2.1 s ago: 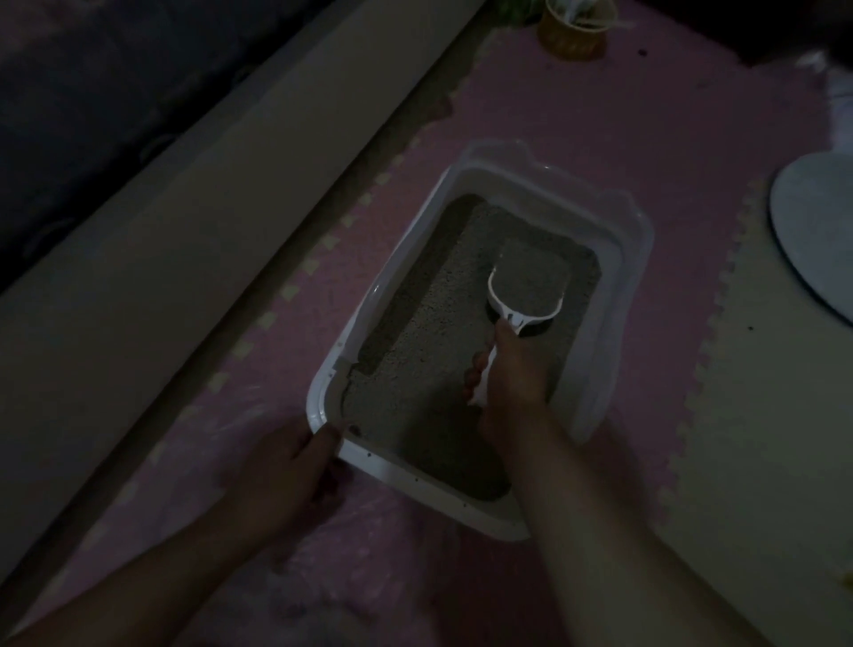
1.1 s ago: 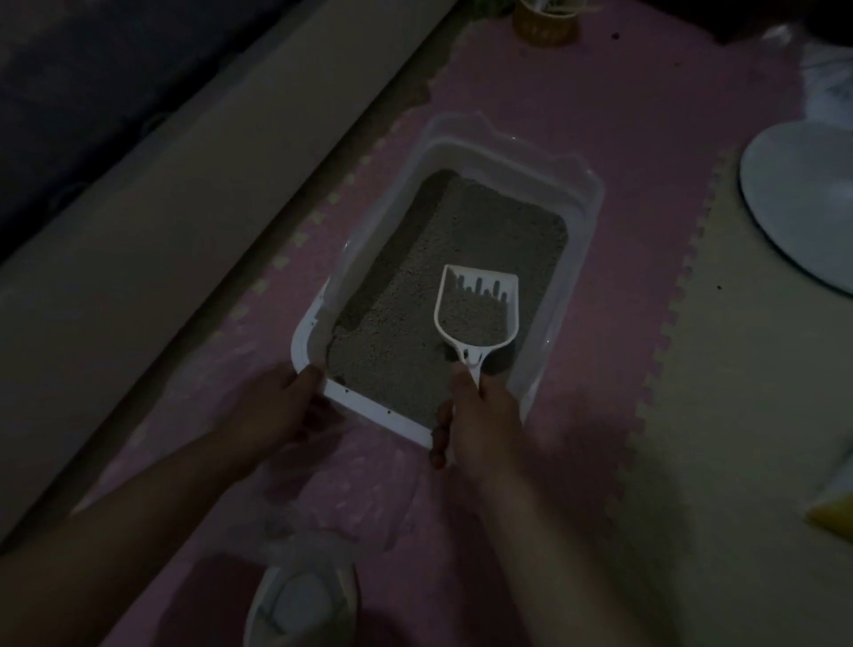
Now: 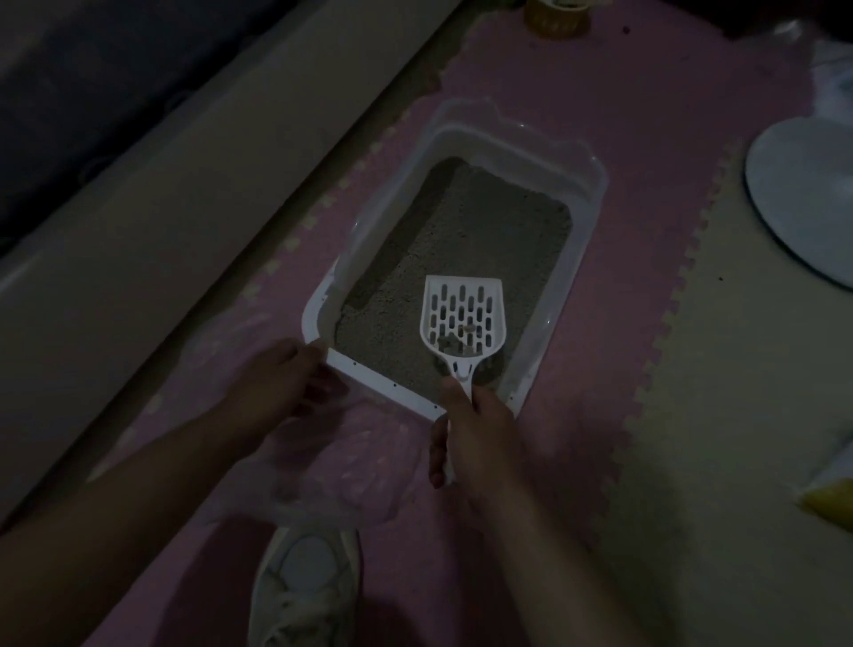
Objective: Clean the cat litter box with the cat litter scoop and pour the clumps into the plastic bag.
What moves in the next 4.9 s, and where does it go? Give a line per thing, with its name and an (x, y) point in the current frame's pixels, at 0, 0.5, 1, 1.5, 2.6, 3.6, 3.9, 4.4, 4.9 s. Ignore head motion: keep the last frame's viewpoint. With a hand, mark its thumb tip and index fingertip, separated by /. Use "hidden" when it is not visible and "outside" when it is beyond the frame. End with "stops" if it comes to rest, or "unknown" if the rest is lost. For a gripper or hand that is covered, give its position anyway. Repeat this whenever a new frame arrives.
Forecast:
white slotted litter scoop: (462, 337) (453, 347) (459, 348) (323, 398) (332, 390) (418, 361) (380, 336) (382, 288) (423, 215)
clear plastic bag: (283, 434) (272, 418) (279, 414) (251, 420) (241, 414) (255, 427) stops
left hand: (323, 340)/(329, 365) (333, 461)/(323, 411) (332, 448)/(336, 406) (272, 475)/(261, 429) (280, 462)/(261, 413) (321, 338)/(319, 367) (322, 333)/(315, 362) (320, 325)/(314, 361) (315, 329)/(300, 366)
right hand: (447, 377)/(435, 408) (433, 395)/(424, 419) (446, 395)/(440, 418) (347, 458)/(328, 441) (348, 454)/(334, 426) (432, 366)/(417, 384) (386, 341)/(374, 350) (374, 304)/(363, 300) (418, 218)/(411, 220)

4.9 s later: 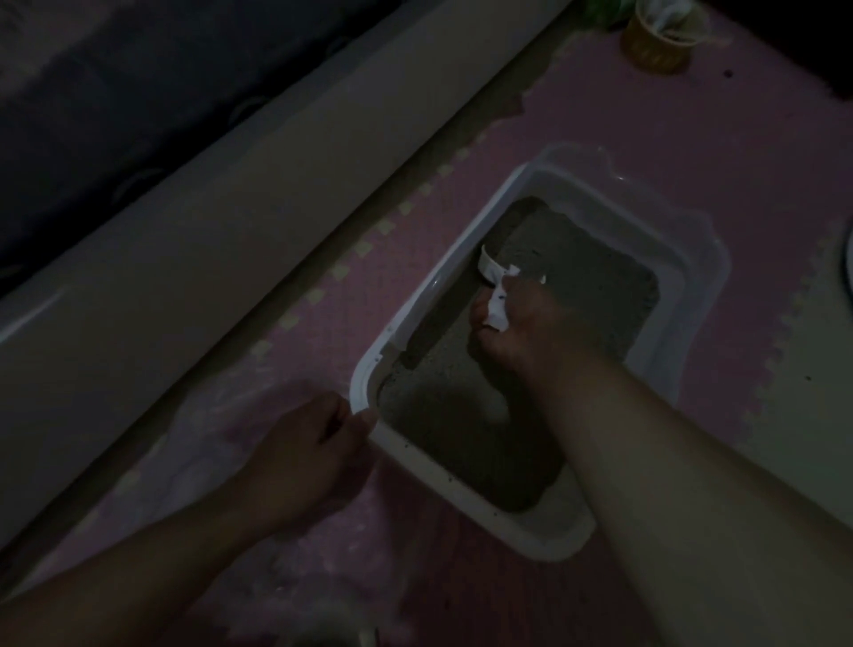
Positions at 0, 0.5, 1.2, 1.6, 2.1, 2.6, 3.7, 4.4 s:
white slotted litter scoop: (507, 273) (529, 254) (551, 360) (573, 410) (588, 425) (599, 449) (598, 489) (380, 525)
clear plastic bag: (273, 527) (273, 527) (273, 527) (273, 527) (273, 527) (273, 527) (309, 510) (286, 513)
left hand: (369, 402)/(345, 442) (373, 400)/(348, 435) (374, 403)/(358, 438) (382, 413)/(372, 448) (393, 427)/(376, 460) (391, 428)/(377, 461) (345, 481)/(349, 461) (282, 504)/(282, 452)
right hand: (498, 274)/(494, 279) (530, 254)/(518, 282) (541, 391)/(519, 422) (561, 445)/(536, 478) (577, 470)/(551, 498) (587, 499)/(556, 522) (586, 534)/(565, 566) (401, 592)/(394, 579)

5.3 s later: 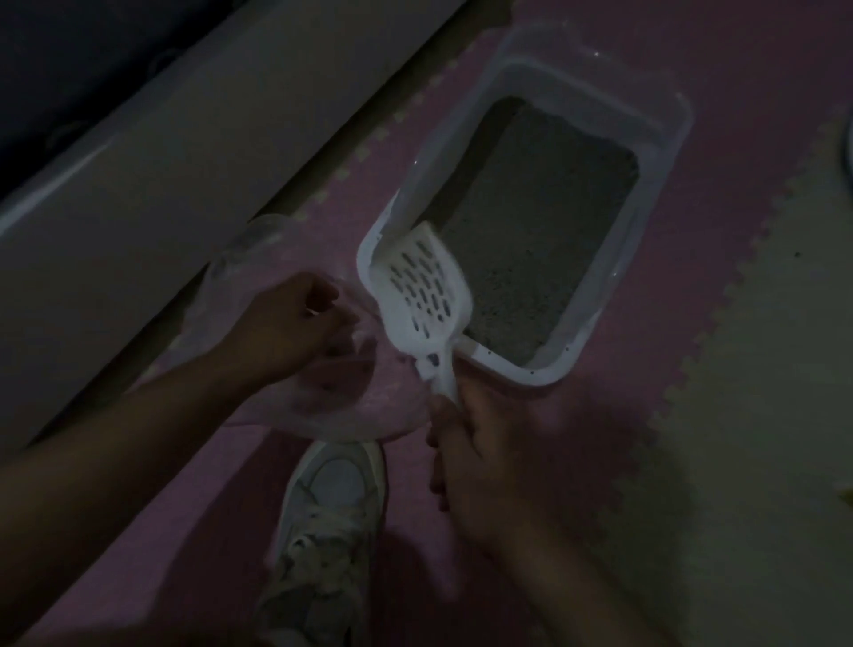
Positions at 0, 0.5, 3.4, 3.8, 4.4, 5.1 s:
white slotted litter scoop: (426, 317) (494, 336) hidden hidden (579, 189) (584, 190)
left hand: (348, 305)/(337, 295) (411, 321)/(410, 305) unknown
right hand: (430, 383)/(425, 378) (498, 335)/(472, 339) unknown

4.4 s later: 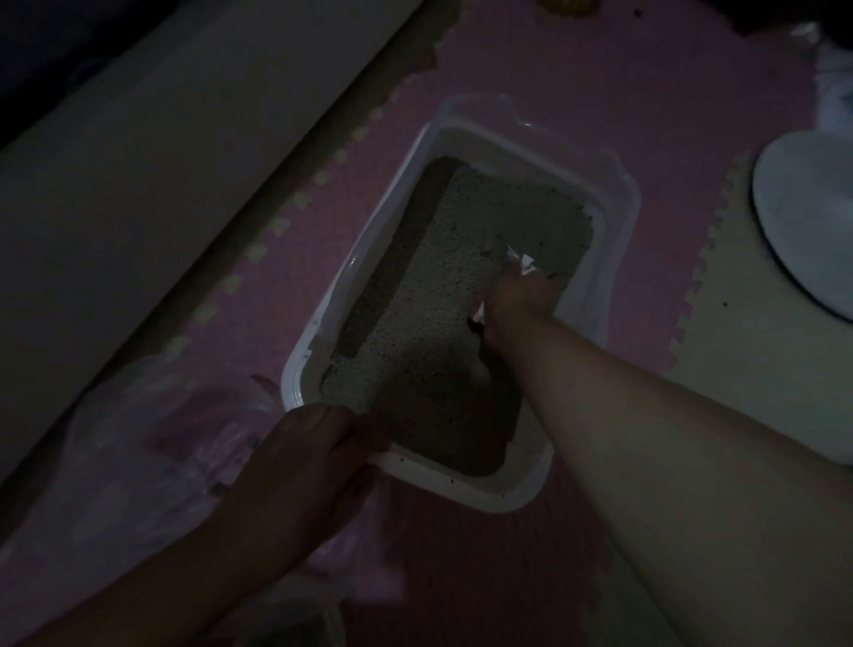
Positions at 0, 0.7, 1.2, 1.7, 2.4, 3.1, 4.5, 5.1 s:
white slotted litter scoop: (522, 263) (529, 270) (531, 277) (509, 328) (523, 372) (507, 422) (504, 489) (503, 492)
right hand: (514, 258)/(511, 268) (526, 264)/(503, 289) (502, 288)/(484, 315) (490, 351)/(472, 375) (501, 401)/(475, 430) (494, 466)/(478, 500) (492, 539)/(487, 582) (493, 542)/(487, 581)

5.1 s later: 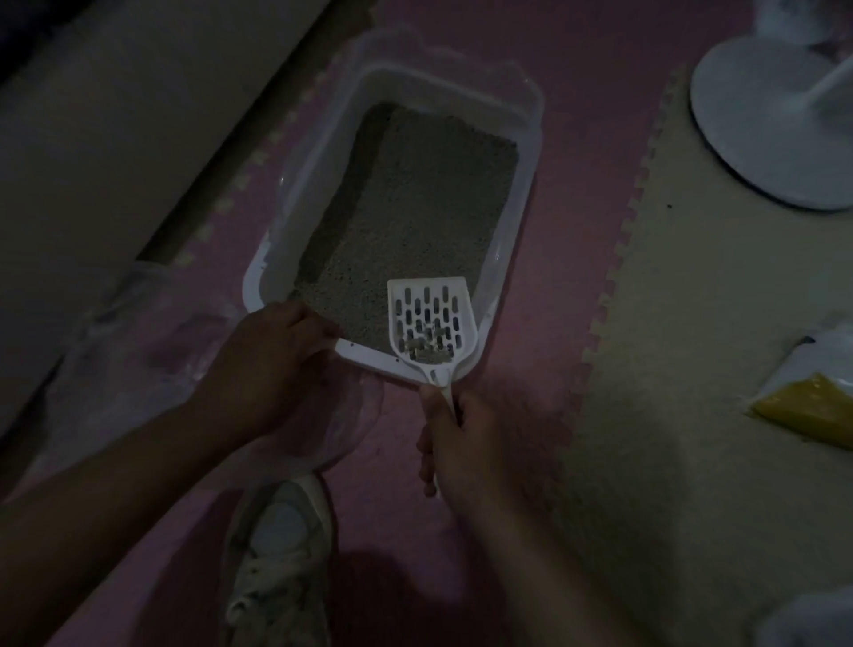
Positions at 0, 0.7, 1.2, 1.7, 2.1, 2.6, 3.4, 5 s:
white slotted litter scoop: (433, 343) (436, 344) (420, 340) (310, 408) (324, 408) (332, 412) (379, 331) hidden
clear plastic bag: (197, 378) (197, 378) (197, 378) (219, 380) (219, 386) (217, 383) (191, 385) (191, 385)
left hand: (322, 352)/(334, 330) (320, 359)/(333, 330) (306, 352)/(310, 316) (243, 439)/(239, 402) (253, 451)/(244, 416) (254, 447)/(245, 410) (320, 330)/(328, 360) (308, 311)/(324, 352)
right hand: (428, 384)/(426, 417) (430, 388)/(428, 421) (417, 388)/(415, 421) (345, 460)/(333, 442) (348, 455)/(348, 437) (357, 456)/(354, 425) (392, 326)/(372, 343) unknown

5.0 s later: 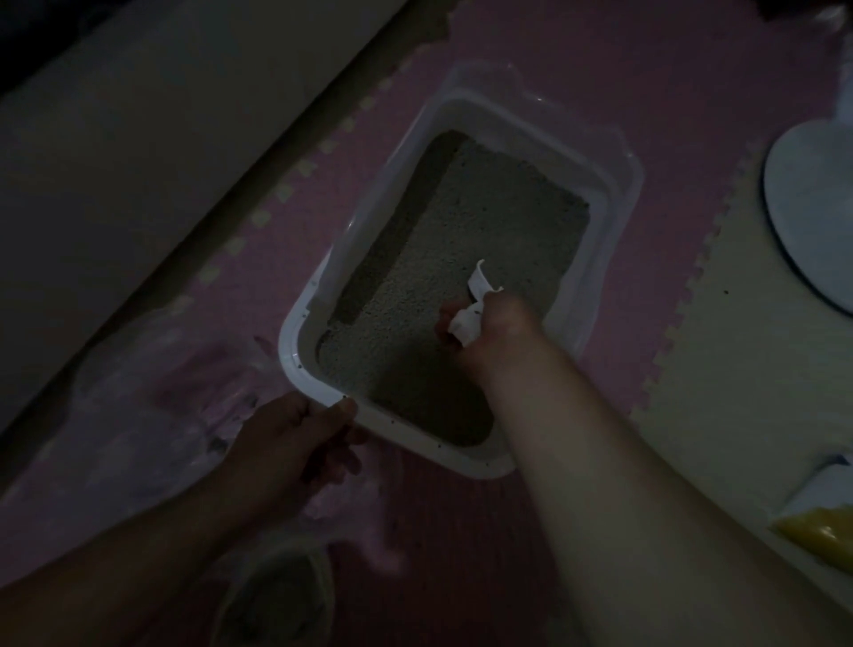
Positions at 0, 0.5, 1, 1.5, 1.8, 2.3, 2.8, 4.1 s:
white slotted litter scoop: hidden (513, 250) (529, 244) (538, 233) (547, 225) (526, 234) (492, 303) (499, 423)

